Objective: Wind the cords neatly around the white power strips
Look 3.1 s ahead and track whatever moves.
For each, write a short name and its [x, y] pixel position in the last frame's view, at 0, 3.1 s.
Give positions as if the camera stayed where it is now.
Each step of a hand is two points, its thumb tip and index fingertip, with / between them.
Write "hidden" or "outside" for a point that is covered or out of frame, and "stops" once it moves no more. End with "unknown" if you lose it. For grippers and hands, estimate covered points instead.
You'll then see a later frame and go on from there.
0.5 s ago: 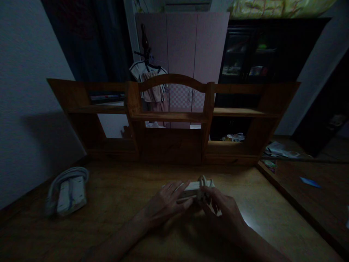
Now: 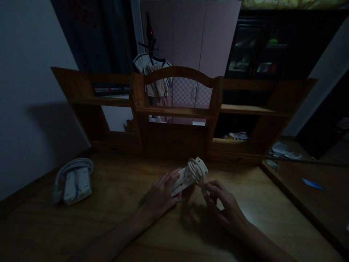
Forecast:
white power strip with cord: [184, 180] [165, 190]
left hand: [177, 191]/[182, 175] [166, 167]/[178, 179]
right hand: [209, 199]/[202, 187] [222, 177]/[217, 173]

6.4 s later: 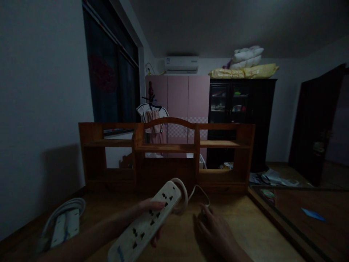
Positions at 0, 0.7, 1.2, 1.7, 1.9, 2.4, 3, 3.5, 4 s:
white power strip with cord: [148, 221] [176, 247] [156, 244] [158, 233] [159, 240] [149, 200] [170, 172] [167, 165] [176, 171]
left hand: [165, 201]/[169, 216] [188, 247]/[191, 249] [168, 258]/[175, 242] [172, 215]/[178, 228] [175, 232]/[184, 226] [154, 204]/[164, 177] [182, 175]/[178, 154] [175, 165]/[171, 151] [187, 174]/[180, 161]
right hand: [202, 221]/[200, 203] [209, 206]/[203, 216] [226, 196]/[223, 201] [208, 203]/[212, 186] [194, 206]/[184, 197] [184, 199]/[178, 184] [185, 152]/[186, 154] [181, 151]/[179, 150] [185, 155]/[183, 156]

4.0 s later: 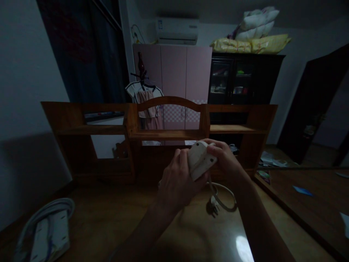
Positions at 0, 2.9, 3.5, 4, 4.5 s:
white power strip with cord: [191, 167] [179, 196] [187, 200] [185, 204] [179, 187]
left hand: [207, 171]/[194, 154] [192, 161]/[201, 156] [200, 165]/[208, 160] [201, 173]/[205, 160] [191, 158]/[198, 161]
right hand: [205, 146]/[199, 147] [226, 141]/[213, 140] unknown

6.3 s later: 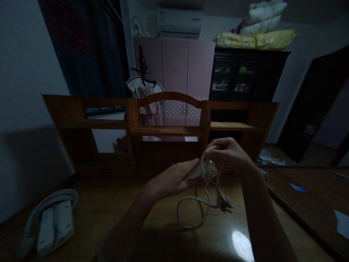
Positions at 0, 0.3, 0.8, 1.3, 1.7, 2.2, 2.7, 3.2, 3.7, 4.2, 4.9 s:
white power strip with cord: [196, 175] [195, 168] [161, 151] [172, 153] [190, 179] [202, 179] [206, 179] [206, 178] [189, 157] [166, 156] [187, 168]
left hand: [206, 186]/[208, 169] [212, 177]/[207, 156] [171, 138]/[161, 129] [182, 150]/[170, 135] [205, 166]/[205, 152] [211, 189]/[215, 160] [206, 185]/[221, 156] [203, 187]/[218, 155] [199, 162]/[193, 140] [173, 147]/[164, 138] [192, 170]/[196, 150]

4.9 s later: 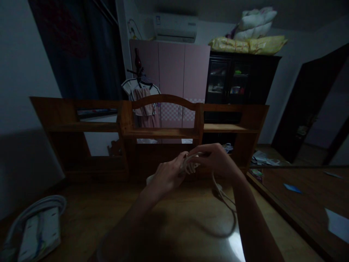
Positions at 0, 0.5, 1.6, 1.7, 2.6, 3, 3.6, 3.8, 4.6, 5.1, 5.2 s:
white power strip with cord: [179, 171] [178, 170] [177, 154] [174, 153] [164, 160] [168, 157] [176, 158] [178, 161] [168, 150] [168, 159] [172, 162]
left hand: [184, 173]/[188, 153] [181, 175]/[193, 158] [183, 159]/[182, 137] [182, 156]/[176, 135] [174, 150]/[168, 140] [177, 155]/[170, 140] [183, 167]/[178, 133] [189, 171]/[179, 131] [167, 156]/[165, 129] [163, 170]/[175, 141] [165, 173]/[180, 144]
right hand: [192, 159]/[188, 157] [198, 165]/[196, 160] [188, 149]/[193, 155] [187, 146]/[190, 155] [188, 155]/[189, 161] [185, 155]/[189, 163] [195, 156]/[196, 160] [200, 155]/[203, 160] [194, 153]/[202, 158] [201, 151]/[198, 149] [205, 152]/[201, 148]

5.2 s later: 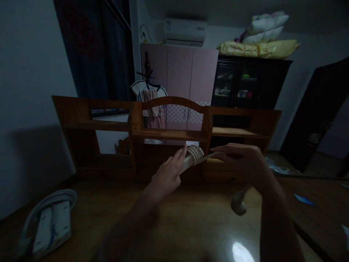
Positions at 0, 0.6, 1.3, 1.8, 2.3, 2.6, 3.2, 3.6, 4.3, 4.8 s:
white power strip with cord: [182, 164] [221, 203] [182, 157] [181, 155] [178, 159] [179, 160] [207, 190] [196, 163] [185, 157] [192, 161]
left hand: [174, 175]/[190, 147] [221, 226]/[221, 161] [193, 159]/[186, 146] [188, 158]/[177, 136] [186, 158]/[176, 140] [188, 162]/[179, 141] [210, 205]/[219, 170] [204, 173]/[203, 149] [196, 165]/[192, 149] [202, 164]/[185, 135]
right hand: [217, 156]/[212, 151] [222, 163]/[217, 162] [201, 153]/[197, 152] [201, 160]/[197, 143] [194, 165]/[191, 169] [194, 167]/[192, 168] [224, 147]/[226, 158] [239, 133]/[236, 126] [193, 159]/[191, 155] [200, 153]/[199, 157]

